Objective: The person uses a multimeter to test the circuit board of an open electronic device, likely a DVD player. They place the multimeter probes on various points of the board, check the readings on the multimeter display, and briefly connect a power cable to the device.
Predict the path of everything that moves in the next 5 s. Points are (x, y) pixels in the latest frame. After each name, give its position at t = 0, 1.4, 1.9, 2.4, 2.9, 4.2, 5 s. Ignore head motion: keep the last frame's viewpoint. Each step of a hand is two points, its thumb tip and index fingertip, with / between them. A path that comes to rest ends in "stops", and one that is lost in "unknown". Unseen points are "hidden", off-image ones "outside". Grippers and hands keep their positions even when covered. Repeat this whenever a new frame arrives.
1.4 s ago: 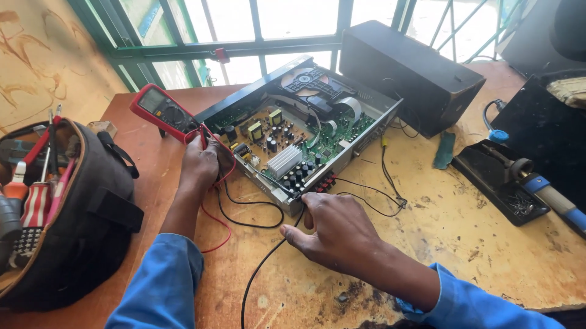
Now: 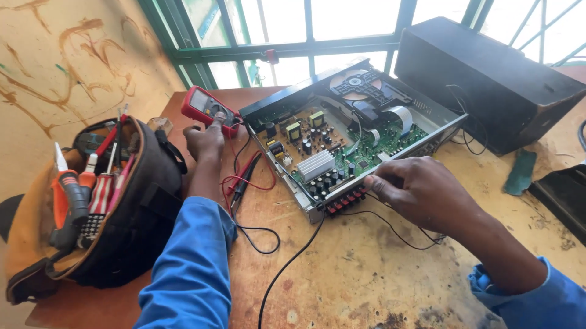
thin black speaker wire: (417, 233) (420, 237) (420, 242) (412, 243) (419, 238) (417, 243) (403, 245)
left hand: (222, 115)/(198, 128) (262, 145)/(257, 145) (368, 193)/(360, 174) (367, 189)/(360, 181) (367, 187)/(360, 176) (374, 195)/(361, 194) (366, 184)/(349, 183)
right hand: (370, 181)/(369, 192) (383, 207)/(376, 203) (376, 202)/(375, 204) (375, 204)/(373, 204) (379, 202)/(390, 217) (371, 199)/(379, 214) (376, 205)/(381, 208)

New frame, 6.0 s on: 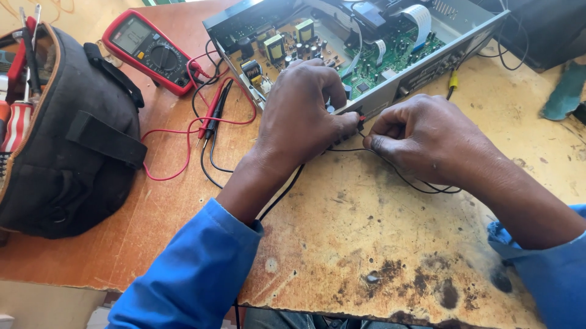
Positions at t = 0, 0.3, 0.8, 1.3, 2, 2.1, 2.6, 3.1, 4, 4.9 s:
thin black speaker wire: (412, 178) (412, 178) (411, 179) (410, 180) (406, 182) (404, 183) (403, 183) (407, 189) (397, 192) (396, 193)
left hand: (353, 117)/(341, 112) (350, 114)/(340, 111) (351, 116)/(340, 111) (351, 115)/(341, 110) (355, 115)/(337, 110) (349, 112)/(340, 111) (345, 124)/(341, 107) (349, 124)/(347, 99) outside outside/(281, 0)
right hand: (372, 140)/(367, 148) (369, 138)/(372, 149) (366, 137)/(371, 149) (364, 136)/(371, 150) (358, 134)/(372, 151) (356, 139)/(370, 152) (359, 138)/(372, 152) (361, 143)/(374, 155) (348, 143)/(359, 155) (350, 144)/(362, 155)

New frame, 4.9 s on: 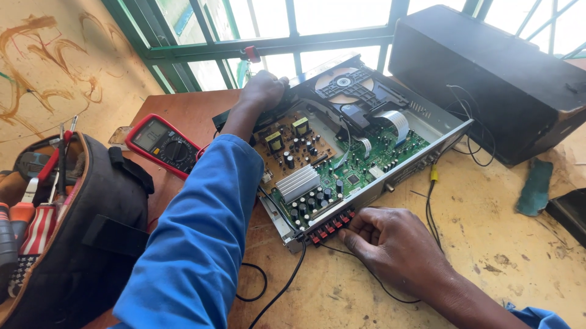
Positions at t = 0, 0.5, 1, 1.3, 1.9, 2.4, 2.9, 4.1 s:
thin black speaker wire: (387, 289) (387, 289) (386, 288) (386, 288) (390, 287) (391, 286) (390, 282) (402, 277)
left hand: (287, 76)/(281, 97) (289, 78)/(275, 89) (292, 75)/(288, 90) (293, 75)/(280, 90) (287, 75)/(283, 92) (307, 91)/(311, 97) (353, 224)/(345, 201) (358, 213)/(347, 198)
right hand: (342, 236)/(354, 248) (342, 237)/(355, 249) (342, 236)/(353, 247) (342, 236)/(355, 245) (350, 234)/(356, 245) (352, 235)/(359, 244) (354, 239)/(351, 236) (369, 231)/(375, 247)

